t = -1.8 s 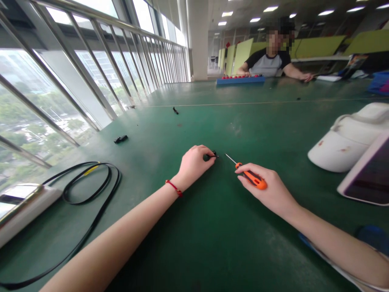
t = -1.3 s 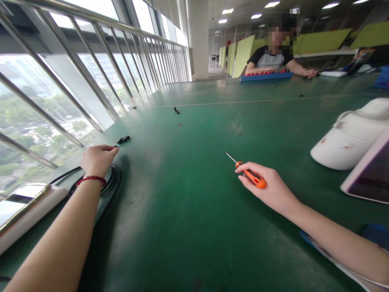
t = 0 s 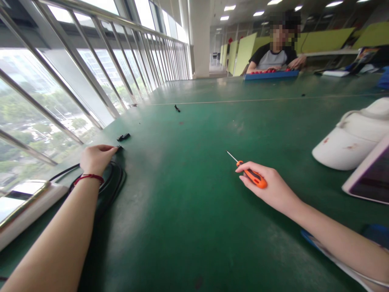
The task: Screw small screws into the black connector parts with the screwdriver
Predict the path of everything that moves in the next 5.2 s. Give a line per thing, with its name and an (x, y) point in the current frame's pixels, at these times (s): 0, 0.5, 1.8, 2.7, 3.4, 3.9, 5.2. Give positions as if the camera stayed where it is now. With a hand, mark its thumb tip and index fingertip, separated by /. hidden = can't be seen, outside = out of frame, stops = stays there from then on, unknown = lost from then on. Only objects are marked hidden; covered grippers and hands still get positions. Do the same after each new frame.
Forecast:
orange and black screwdriver: (250, 174) (245, 176) (252, 169) (257, 173) (257, 174) (261, 174) (261, 167)
small black connector part: (119, 148) (120, 148) (208, 150) (218, 156) stops
left hand: (120, 150)/(114, 150) (121, 151)/(116, 149) (206, 151)/(209, 150) (217, 158)/(222, 156) stops
right hand: (242, 179)/(238, 176) (239, 183)/(233, 178) (245, 176)/(245, 166) (249, 177)/(246, 172) (249, 177)/(246, 171) (251, 173)/(250, 170) (254, 172)/(260, 158)

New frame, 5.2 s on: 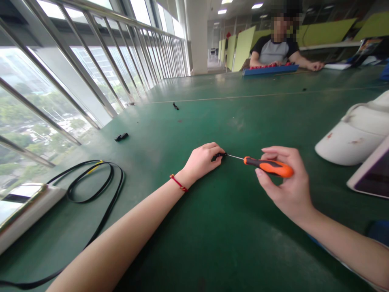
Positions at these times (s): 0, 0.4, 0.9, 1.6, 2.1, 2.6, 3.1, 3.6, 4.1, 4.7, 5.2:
right hand: (257, 170)/(262, 155) (257, 170)/(262, 153) (252, 173)/(253, 163) (253, 171)/(257, 160) (253, 170)/(256, 161) (254, 171)/(259, 156) (254, 171)/(256, 161) (252, 172)/(258, 155) (253, 171)/(257, 160) (250, 171)/(251, 162) (255, 170)/(260, 155)

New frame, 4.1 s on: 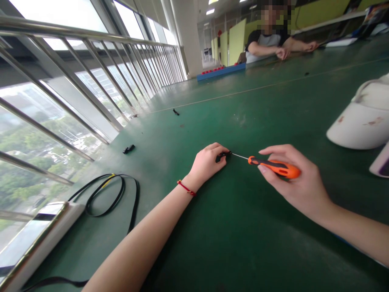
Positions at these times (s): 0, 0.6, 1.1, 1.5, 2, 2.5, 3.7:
right hand: (261, 168)/(263, 156) (257, 168)/(257, 159) (263, 166)/(265, 150) (260, 168)/(260, 157) (263, 166)/(262, 156) (259, 170)/(260, 156) (255, 173)/(255, 162)

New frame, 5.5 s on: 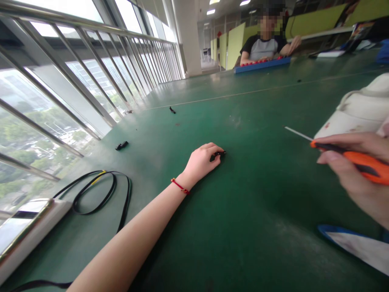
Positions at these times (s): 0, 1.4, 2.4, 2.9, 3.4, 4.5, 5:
orange and black screwdriver: (348, 157) (248, 161) (244, 163) stops
small black connector part: (218, 154) (219, 158) (218, 154) (218, 154) (218, 153) (225, 161) (222, 154)
left hand: (218, 157)/(225, 155) (224, 160)/(227, 155) (219, 155)/(220, 154) (220, 154)/(221, 154) (220, 153)/(221, 154) (227, 165)/(229, 158) (227, 168)/(226, 166)
right hand: (313, 159)/(312, 153) (241, 164)/(237, 160) (239, 168)/(233, 162) (239, 169)/(233, 163) (239, 169)/(233, 164) (233, 168)/(231, 162) (234, 168)/(231, 166)

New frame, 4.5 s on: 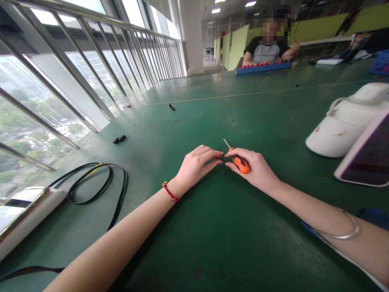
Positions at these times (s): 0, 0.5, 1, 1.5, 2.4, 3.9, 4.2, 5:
orange and black screwdriver: (238, 161) (237, 163) (240, 161) (239, 162) (239, 162) (255, 165) (253, 162) (251, 162)
small black connector part: (219, 158) (216, 152) (211, 152) (130, 142) (121, 151) (215, 150) stops
left hand: (221, 163)/(223, 156) (221, 165)/(220, 164) (210, 157)/(211, 156) (133, 145)/(129, 144) (120, 152)/(116, 152) (216, 152)/(219, 150) stops
right hand: (227, 166)/(225, 160) (227, 165)/(225, 164) (231, 163)/(227, 161) (232, 165)/(227, 162) (231, 166)/(226, 163) (242, 161)/(244, 164) (241, 158)/(243, 161) (239, 159)/(242, 161)

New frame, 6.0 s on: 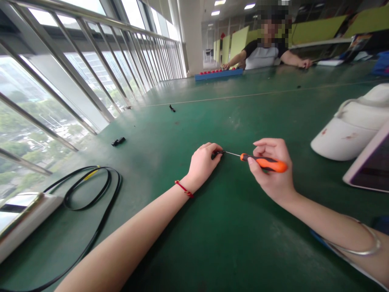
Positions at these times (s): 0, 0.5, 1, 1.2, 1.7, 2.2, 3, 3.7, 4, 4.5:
orange and black screwdriver: (260, 161) (257, 145) (233, 120) (238, 122) (232, 121) (241, 127) (240, 125) (240, 124) (240, 125) (238, 123)
right hand: (248, 160)/(253, 151) (246, 146)/(251, 147) (229, 110)/(230, 110) (230, 111)/(239, 118) (223, 108)/(235, 115) (233, 116)/(241, 124) (233, 109)/(238, 119) (234, 117)/(235, 113) (235, 117)/(238, 118) (231, 115)/(238, 118)

